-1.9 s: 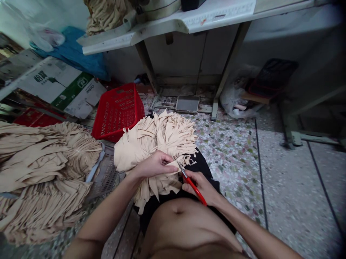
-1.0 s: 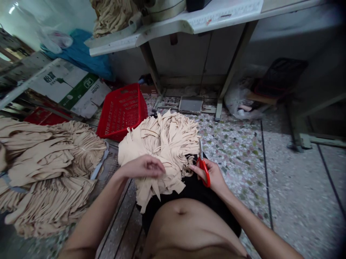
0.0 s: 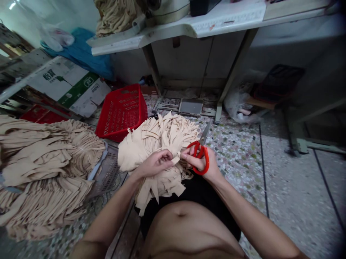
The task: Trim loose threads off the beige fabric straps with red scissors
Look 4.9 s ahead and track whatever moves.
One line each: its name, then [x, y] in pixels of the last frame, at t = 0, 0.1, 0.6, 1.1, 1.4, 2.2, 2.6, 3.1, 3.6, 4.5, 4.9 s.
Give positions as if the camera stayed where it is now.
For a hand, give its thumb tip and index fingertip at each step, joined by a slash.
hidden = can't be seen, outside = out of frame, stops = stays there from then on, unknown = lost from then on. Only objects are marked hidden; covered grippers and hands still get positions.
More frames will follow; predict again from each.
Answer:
red scissors: [202, 149] [203, 149] [196, 151] [195, 158] [192, 179] [192, 177] [192, 178] [191, 178] [190, 177] [193, 181] [196, 178]
beige fabric strap: [174, 159] [172, 158] [166, 152] [167, 157] [169, 156] [172, 158] [175, 158] [174, 159] [175, 162] [174, 156] [171, 170]
left hand: [173, 162]/[172, 163] [168, 153]/[171, 160] [172, 152]/[169, 150] [175, 156]/[173, 155] [174, 155]/[173, 154] [179, 159]/[175, 159] [181, 162]/[178, 165] [181, 161]/[178, 163] [182, 164]/[179, 167] [179, 157]/[177, 160] [175, 173]/[175, 174]
right hand: [181, 156]/[191, 156] [183, 154]/[192, 154] [178, 159]/[187, 155] [181, 163]/[189, 164] [182, 182]/[188, 179] [182, 179]/[194, 183] [183, 178]/[192, 182] [182, 178]/[189, 181] [180, 179]/[192, 183] [182, 180]/[191, 184] [187, 178]/[195, 184]

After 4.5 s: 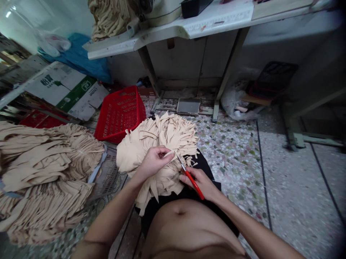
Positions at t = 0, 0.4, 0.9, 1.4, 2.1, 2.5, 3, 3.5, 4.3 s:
red scissors: [190, 178] [193, 175] [197, 165] [194, 168] [192, 160] [194, 164] [190, 179] [191, 181] [195, 181]
beige fabric strap: [171, 154] [167, 168] hidden hidden hidden hidden hidden hidden hidden
beige fabric strap: hidden hidden hidden hidden [172, 166] [169, 160] [169, 159] [172, 161] [171, 167]
left hand: [175, 155]/[174, 158] [172, 170]/[171, 172] [159, 171]/[159, 172] [165, 143]/[160, 141] [178, 174]/[172, 172] [174, 162]/[175, 161] [174, 160]/[172, 161] [175, 164]/[174, 164] [176, 171]/[167, 176]
right hand: [179, 177]/[189, 182] [184, 175]/[192, 181] [188, 162]/[192, 172] [185, 167]/[190, 175] [176, 167]/[183, 161] [181, 166]/[186, 167] [181, 179]/[188, 183] [181, 184]/[194, 185] [184, 185]/[196, 187]

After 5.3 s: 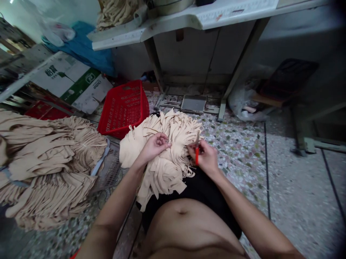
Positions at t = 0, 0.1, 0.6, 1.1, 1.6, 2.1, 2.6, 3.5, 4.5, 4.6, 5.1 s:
red scissors: [197, 150] [208, 147] [204, 159] [203, 158] [201, 156] [200, 146] [208, 155] [194, 174] [197, 178] [197, 178] [197, 183]
beige fabric strap: hidden hidden hidden hidden [167, 146] [177, 147] [180, 152] [176, 151] [181, 159] [181, 159] [183, 165]
left hand: [172, 145]/[169, 142] [171, 147]/[169, 144] [173, 153]/[169, 149] [167, 151]/[170, 148] [170, 141]/[167, 138] [179, 149]/[178, 145] [183, 154]/[180, 153] [183, 151]/[181, 153] [189, 161]/[187, 162] [190, 163]/[188, 163] [193, 169]/[189, 170]
right hand: [188, 148]/[193, 147] [196, 146]/[201, 145] [190, 164]/[197, 162] unknown

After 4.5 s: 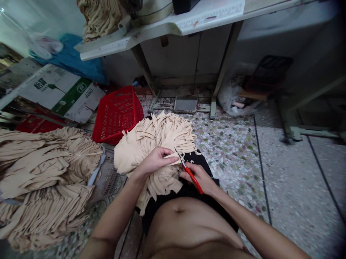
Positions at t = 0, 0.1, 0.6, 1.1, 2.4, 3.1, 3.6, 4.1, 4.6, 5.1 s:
red scissors: [190, 174] [190, 175] [190, 180] [196, 173] [193, 175] [192, 178] [191, 181] [192, 180] [199, 169] [194, 163]
beige fabric strap: hidden hidden hidden hidden [169, 156] [172, 159] [171, 162] [177, 163] hidden hidden
left hand: [180, 159]/[179, 160] [180, 160]/[179, 161] [184, 166]/[182, 168] [166, 203]/[170, 199] [174, 158]/[171, 156] [177, 161]/[174, 162] [177, 163]/[171, 167] [182, 167]/[181, 169] [162, 205]/[164, 201] [167, 146]/[167, 144]
right hand: [179, 174]/[188, 177] [180, 175]/[190, 179] [180, 181]/[190, 184] [186, 175]/[194, 180] [183, 178]/[192, 178] [182, 177]/[188, 182] [182, 182]/[192, 185] [183, 183]/[195, 186] [185, 172]/[196, 174] [181, 167]/[191, 169]

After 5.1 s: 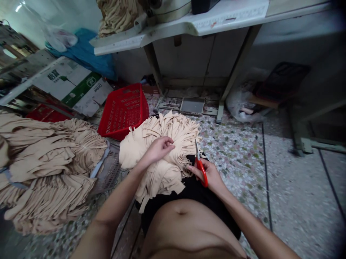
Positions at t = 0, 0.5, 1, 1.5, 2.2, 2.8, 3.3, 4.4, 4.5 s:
red scissors: [200, 165] [202, 163] [211, 142] [208, 152] [211, 160] [199, 179] [197, 178] [203, 183] [203, 183]
beige fabric strap: hidden [173, 152] [185, 151] [188, 161] [184, 158] [176, 150] [178, 155] [187, 163] [187, 164]
left hand: [175, 146]/[174, 144] [175, 148]/[170, 144] [188, 161]/[185, 148] [196, 167]/[188, 158] [191, 162]/[187, 163] [184, 150]/[181, 153] [186, 155]/[184, 157] [198, 168]/[192, 172] [196, 171]/[191, 174]
right hand: [187, 168]/[197, 171] [189, 163]/[197, 167] [191, 145]/[199, 146] [193, 156]/[201, 156] [194, 162]/[202, 164] [190, 178]/[191, 183] [188, 177]/[193, 181] [193, 185]/[203, 190] [193, 186]/[203, 191]

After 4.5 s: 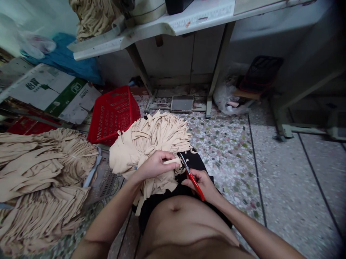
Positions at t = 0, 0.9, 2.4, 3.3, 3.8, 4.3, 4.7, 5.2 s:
red scissors: [191, 178] [190, 168] [184, 178] [191, 173] [189, 168] [187, 155] [183, 163] [176, 148]
beige fabric strap: hidden hidden hidden hidden hidden hidden [148, 155] [158, 148]
left hand: [181, 167]/[178, 170] [165, 136]/[161, 137] [170, 163]/[168, 165] [156, 203]/[160, 197] [150, 149]/[153, 147] [152, 150]/[153, 146] [147, 155]/[148, 155] [161, 147]/[163, 141]
right hand: [182, 182]/[192, 185] [178, 170]/[188, 174] [176, 181]/[186, 183] [180, 177]/[191, 180] [178, 173]/[188, 174] [174, 161]/[185, 162] [170, 169]/[180, 169] [161, 156]/[170, 149]

